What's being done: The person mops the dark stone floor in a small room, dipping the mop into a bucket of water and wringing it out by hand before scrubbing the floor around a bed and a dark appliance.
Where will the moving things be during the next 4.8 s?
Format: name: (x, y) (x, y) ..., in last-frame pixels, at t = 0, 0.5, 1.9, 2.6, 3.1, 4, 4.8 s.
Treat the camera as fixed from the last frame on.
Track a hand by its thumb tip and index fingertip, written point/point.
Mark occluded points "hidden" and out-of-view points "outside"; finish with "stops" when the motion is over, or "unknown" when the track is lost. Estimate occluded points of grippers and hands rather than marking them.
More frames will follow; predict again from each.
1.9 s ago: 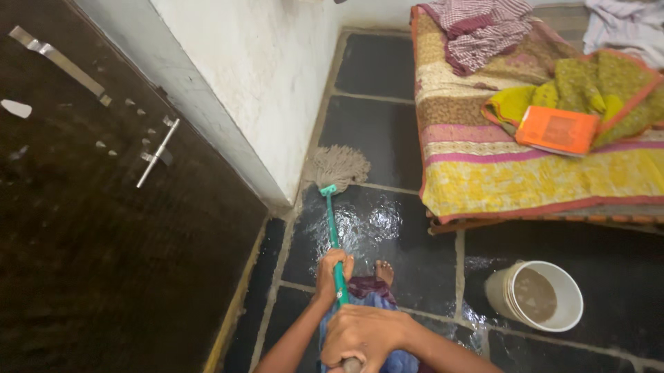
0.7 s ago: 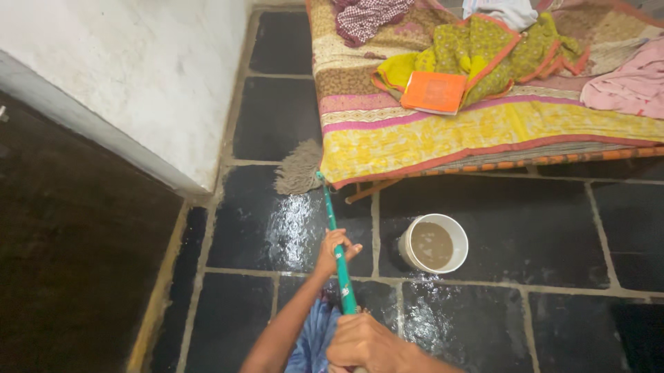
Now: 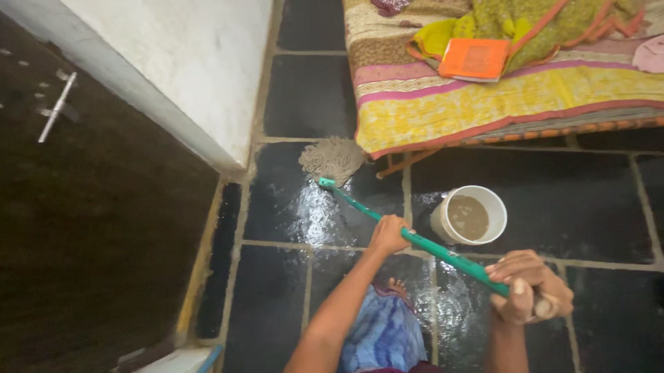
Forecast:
string mop with green handle: (371, 214) (283, 237) (522, 299) (551, 297) (538, 302) (589, 267) outside
left hand: (414, 233)/(406, 236) (327, 247)/(324, 246) (512, 290)/(524, 289) (530, 290)/(514, 288) (537, 303)/(517, 291) (614, 264)/(591, 268) (606, 229)/(617, 226)
right hand: (517, 276)/(505, 276) (397, 272)/(392, 271) outside outside outside outside outside

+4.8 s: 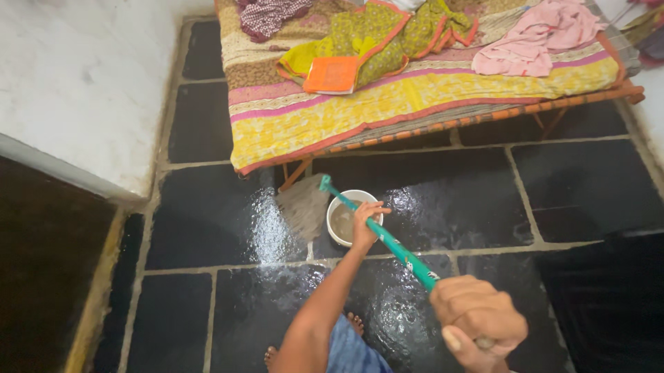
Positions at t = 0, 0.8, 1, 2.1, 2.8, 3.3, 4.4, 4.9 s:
string mop with green handle: (358, 210) (402, 246) (411, 242) (383, 275) (442, 184) (446, 200) (452, 209) (511, 190)
left hand: (379, 216)/(385, 212) (429, 284)/(412, 288) (429, 281)/(414, 282) (382, 361)/(359, 349) (414, 223)/(438, 208) (424, 270)/(444, 244) (435, 257)/(449, 248) (468, 243)/(479, 211)
right hand: (445, 333)/(465, 338) outside (408, 339)/(406, 348) outside (418, 228)/(424, 235) (434, 266)/(431, 272) (451, 275)/(446, 278) (522, 238)/(514, 240)

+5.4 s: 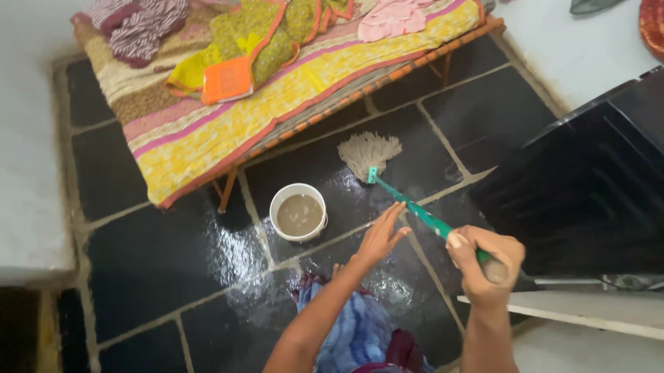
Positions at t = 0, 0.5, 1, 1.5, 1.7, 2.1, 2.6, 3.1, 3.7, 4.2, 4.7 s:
string mop with green handle: (405, 201) (416, 242) (438, 220) (457, 230) (447, 219) (431, 202) (428, 168) (381, 142) (394, 128) (329, 131) (308, 153)
left hand: (409, 231)/(401, 201) (438, 242)/(425, 238) (459, 228)/(443, 233) (468, 259)/(456, 251) (456, 241)/(455, 240) (439, 212)/(436, 213) (435, 173)/(429, 173) (408, 120)/(394, 133) (371, 170)/(372, 164) (323, 165)/(322, 158) (310, 194)/(297, 184)
right hand: (457, 236)/(459, 258) (493, 290)/(499, 319) (485, 348)/(514, 363) (525, 306)/(526, 337) (562, 252)/(545, 279) (625, 187)/(611, 180) (384, 214)/(399, 201) (379, 197)/(383, 193) (387, 86)/(393, 81) (327, 16)/outside (295, 170)/(300, 165)

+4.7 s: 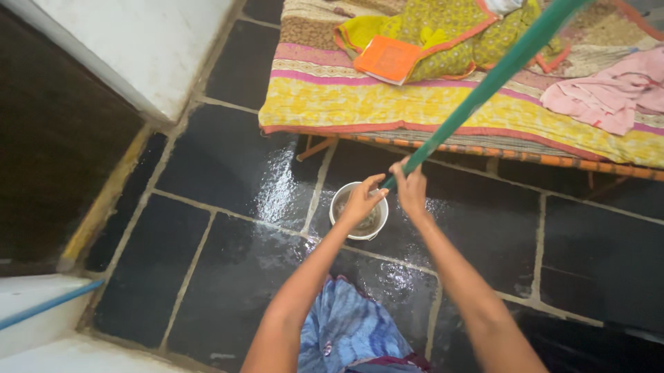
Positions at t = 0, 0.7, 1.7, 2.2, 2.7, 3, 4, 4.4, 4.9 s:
string mop with green handle: (417, 157) (428, 174) (357, 228) (355, 261) (354, 255) (355, 245) (363, 236) stops
left hand: (388, 193)/(382, 174) (424, 177)/(421, 174) (405, 222)/(401, 221) (347, 213)/(349, 213) (342, 215)/(342, 214) (343, 210)/(343, 216) (356, 198)/(358, 200) (359, 208)/(362, 213) (327, 199)/(358, 221)
right hand: (396, 164)/(402, 162) (381, 217)/(383, 196) (366, 236)/(369, 245) (341, 235)/(343, 247) (338, 231)/(339, 238) (346, 248)/(355, 251) (379, 190)/(357, 203) (370, 175)/(338, 184) (366, 176)/(353, 175)

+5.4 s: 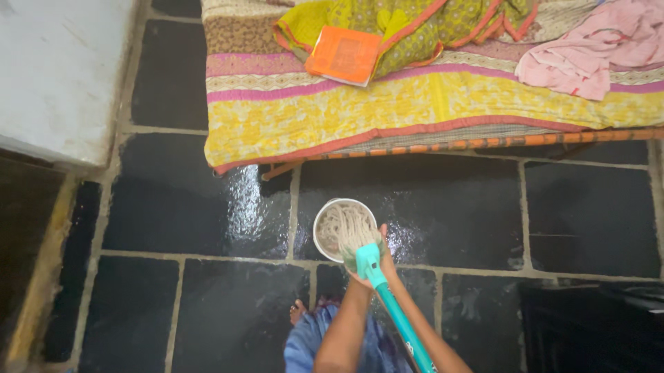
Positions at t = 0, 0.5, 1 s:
string mop with green handle: (392, 306) (366, 305) (324, 300)
left hand: (345, 240)/(385, 232) (330, 213)/(360, 211) (340, 191)/(336, 183)
right hand: (383, 232)/(358, 233) (373, 243)/(353, 243) (313, 225)/(351, 216)

